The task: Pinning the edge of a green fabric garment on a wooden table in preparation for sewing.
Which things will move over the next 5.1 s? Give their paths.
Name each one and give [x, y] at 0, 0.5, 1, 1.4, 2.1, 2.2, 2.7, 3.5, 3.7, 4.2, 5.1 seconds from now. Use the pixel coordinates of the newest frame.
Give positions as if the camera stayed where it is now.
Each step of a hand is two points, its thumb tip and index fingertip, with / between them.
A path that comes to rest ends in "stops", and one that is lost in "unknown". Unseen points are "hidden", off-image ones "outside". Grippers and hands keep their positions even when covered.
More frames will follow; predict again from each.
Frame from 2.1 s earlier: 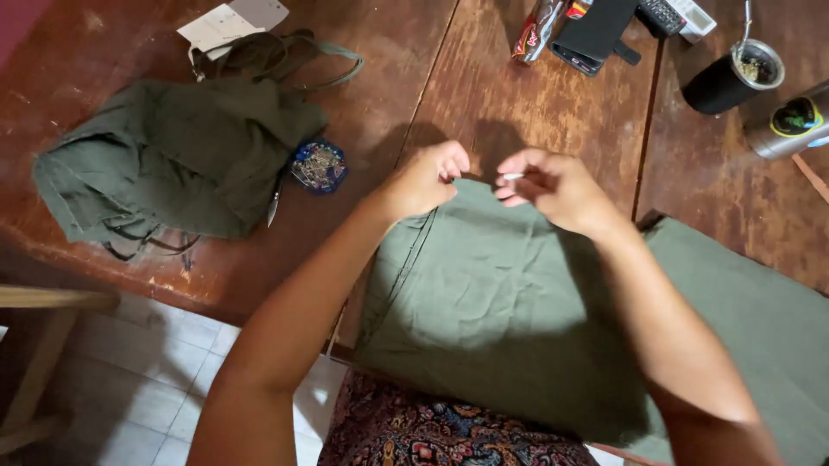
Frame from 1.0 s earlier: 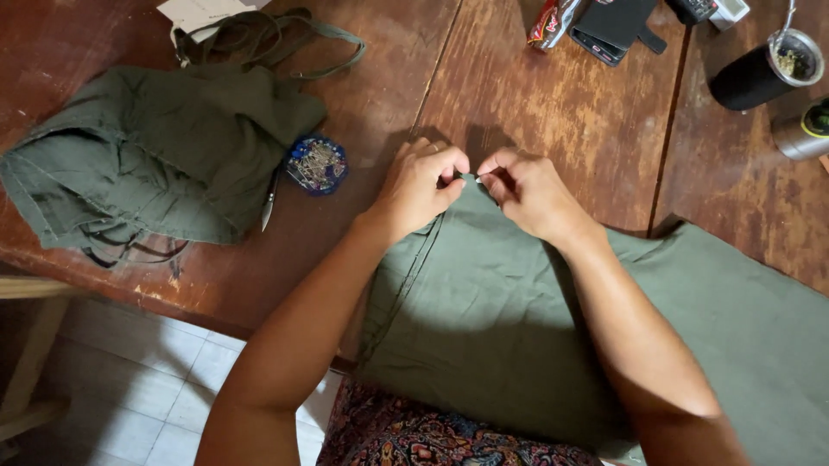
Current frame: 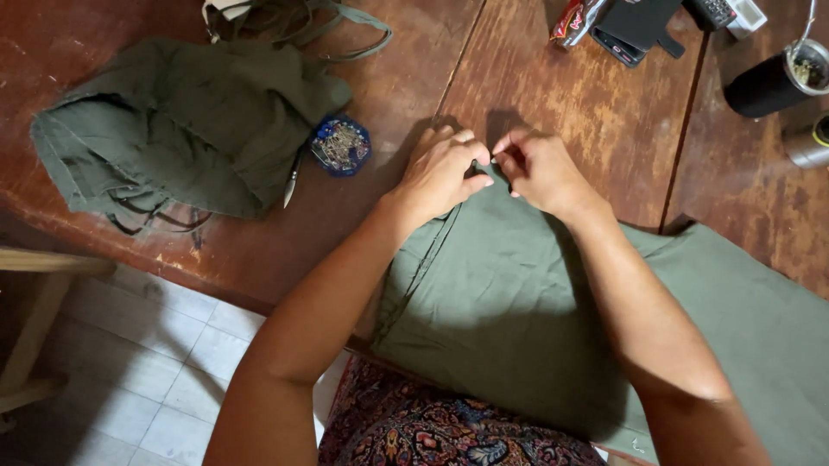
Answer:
small white tailor's chalk: [494, 160] [503, 147] [488, 172] [486, 173] [479, 188] [477, 196] [469, 214] [460, 234] [456, 241] [444, 264] [424, 293]
right hand: [495, 158]/[493, 152] [512, 148]/[506, 143] [490, 173]/[491, 166] [491, 175]/[490, 169] [487, 187]/[485, 182] [485, 196]/[482, 190] [476, 215]/[474, 210] [472, 233]/[467, 235] [470, 239]/[461, 241] [456, 262]/[451, 267] [442, 293]/[430, 295]

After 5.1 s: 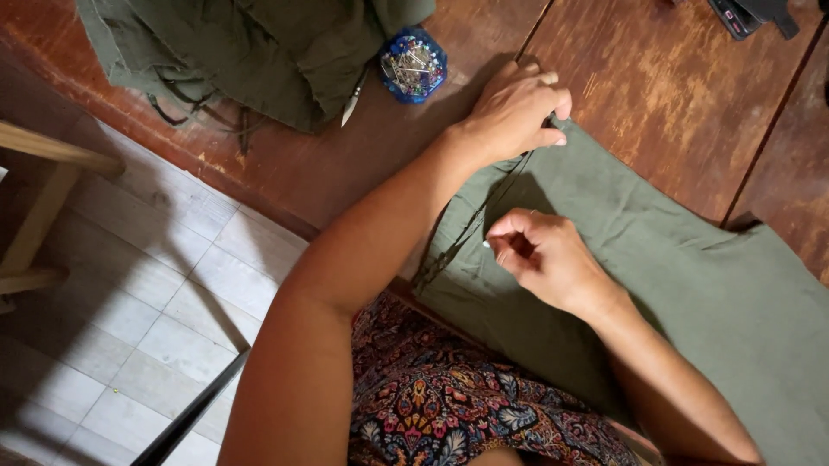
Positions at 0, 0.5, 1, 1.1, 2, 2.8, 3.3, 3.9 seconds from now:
flat olive green fabric garment: [650, 317] [650, 316] [649, 316] [650, 317] [643, 337] [629, 325] [626, 325] [612, 324]
small white tailor's chalk: [486, 243] [473, 266] [457, 282] [452, 292] [485, 283] [470, 271] [479, 245] [448, 287]
left hand: [561, 142]/[560, 118] [562, 141]/[561, 118] [561, 141]/[561, 118] [561, 141]/[561, 119] [422, 318]/[412, 292] [437, 308]/[430, 284] [429, 303]/[428, 307] [414, 297]/[415, 303]
right hand: [505, 247]/[492, 247] [485, 270]/[480, 269] [467, 288]/[460, 282] [462, 296]/[453, 290] [499, 288]/[489, 280] [476, 277]/[467, 270] [485, 251]/[475, 248] [460, 297]/[463, 293]

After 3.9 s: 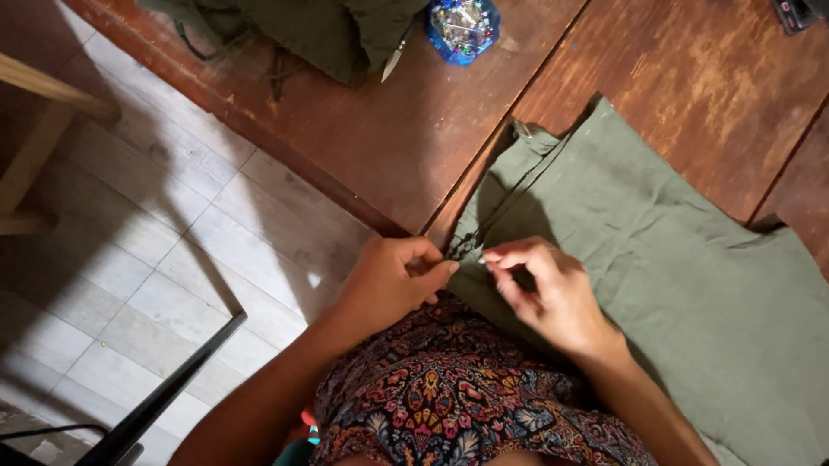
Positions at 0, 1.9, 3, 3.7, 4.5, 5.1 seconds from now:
flat olive green fabric garment: [667, 308] [772, 305] [719, 305] stops
small white tailor's chalk: [483, 260] hidden [507, 237] [496, 251] [523, 273] [536, 242]
left hand: [449, 267]/[447, 275] [546, 235]/[577, 190] [485, 247]/[538, 199] [477, 247]/[537, 199] [484, 255]/[539, 209] [485, 251]/[484, 240]

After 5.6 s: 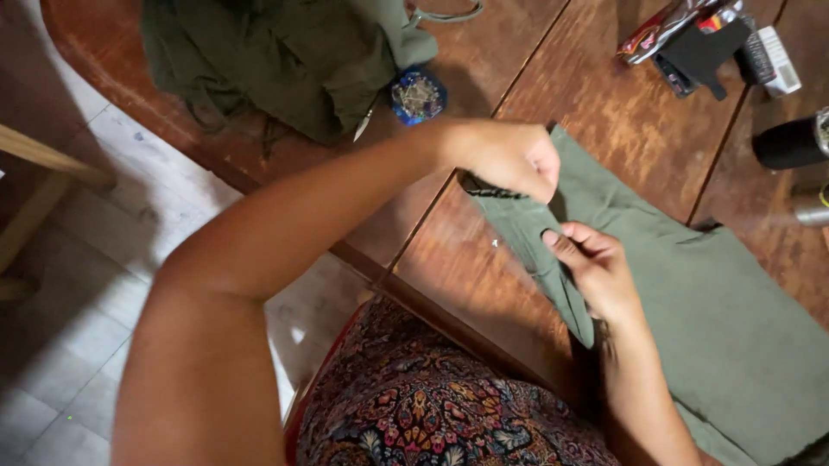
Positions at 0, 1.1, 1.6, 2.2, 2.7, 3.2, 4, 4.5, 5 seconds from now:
flat olive green fabric garment: [654, 300] [638, 307] [634, 299] stops
small white tailor's chalk: [495, 242] [528, 271] [488, 268] [477, 259] [472, 265] [455, 267] [437, 283] [497, 219] [475, 245]
left hand: [546, 204]/[541, 205] [417, 272]/[429, 273] [454, 360]/[477, 303] [455, 355]/[475, 299] [462, 354]/[475, 298] [461, 353]/[471, 296] [458, 355]/[468, 299] [459, 353]/[469, 296] [462, 363]/[467, 304]
right hand: [542, 232]/[545, 240] [527, 282]/[512, 270] [485, 276]/[485, 257] [487, 263]/[482, 238] [469, 271]/[471, 259] [463, 268]/[453, 264] [447, 284]/[441, 283] [497, 230]/[495, 230] [494, 243]/[481, 241]

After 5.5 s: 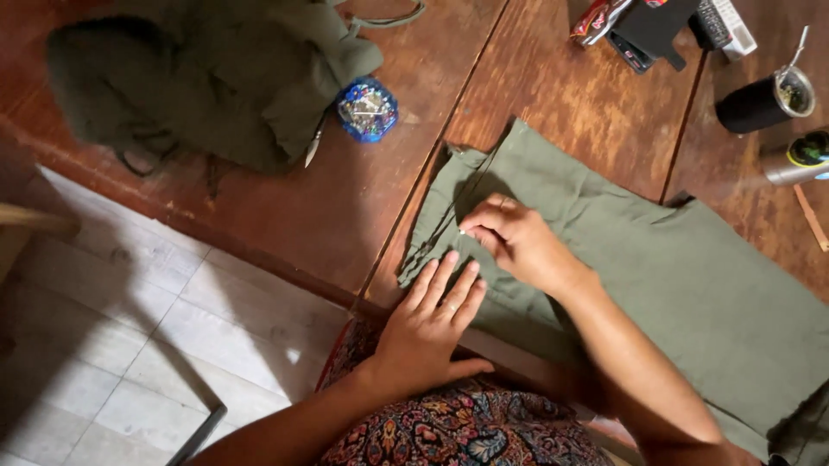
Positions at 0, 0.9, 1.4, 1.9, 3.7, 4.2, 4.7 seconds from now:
flat olive green fabric garment: [614, 285] [614, 285] [614, 285] [614, 285] [753, 324] [633, 310] [626, 314]
small white tailor's chalk: [462, 232] [520, 131] [612, 127] [589, 302] hidden hidden [521, 194]
left hand: [495, 371]/[484, 283] [486, 366]/[481, 284] [466, 344]/[461, 292] [406, 316]/[418, 299] [610, 117]/[601, 109] [503, 150]/[489, 131] [493, 200]/[489, 186]
right hand: [468, 232]/[462, 229] [526, 131]/[518, 129] [616, 131]/[620, 129] [600, 308]/[588, 299] unknown

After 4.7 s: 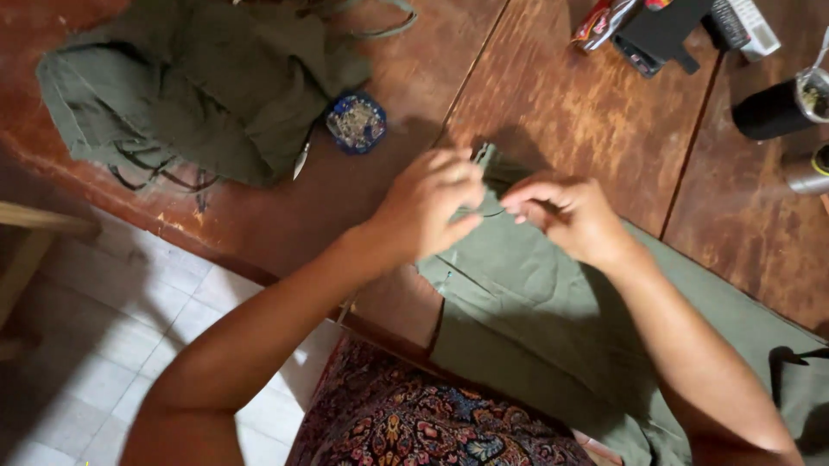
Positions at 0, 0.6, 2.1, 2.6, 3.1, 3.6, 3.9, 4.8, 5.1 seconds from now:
small white tailor's chalk: [505, 210] [461, 245] [474, 210] [487, 189] [511, 157] [507, 159] [514, 151] [496, 182] [504, 164]
left hand: [478, 215]/[473, 201] [466, 277]/[442, 250] [461, 279]/[462, 239] [496, 274]/[485, 220] [506, 273]/[493, 213] [524, 274]/[511, 198] [524, 274]/[510, 200] [480, 294]/[475, 203] [471, 298]/[471, 202]
right hand: [515, 209]/[505, 204] [466, 242]/[463, 247] [483, 209]/[483, 209] [491, 188]/[492, 182] [515, 161]/[520, 153] [507, 163]/[508, 156] [519, 161]/[520, 150] [500, 184]/[501, 175] [506, 174]/[507, 161]

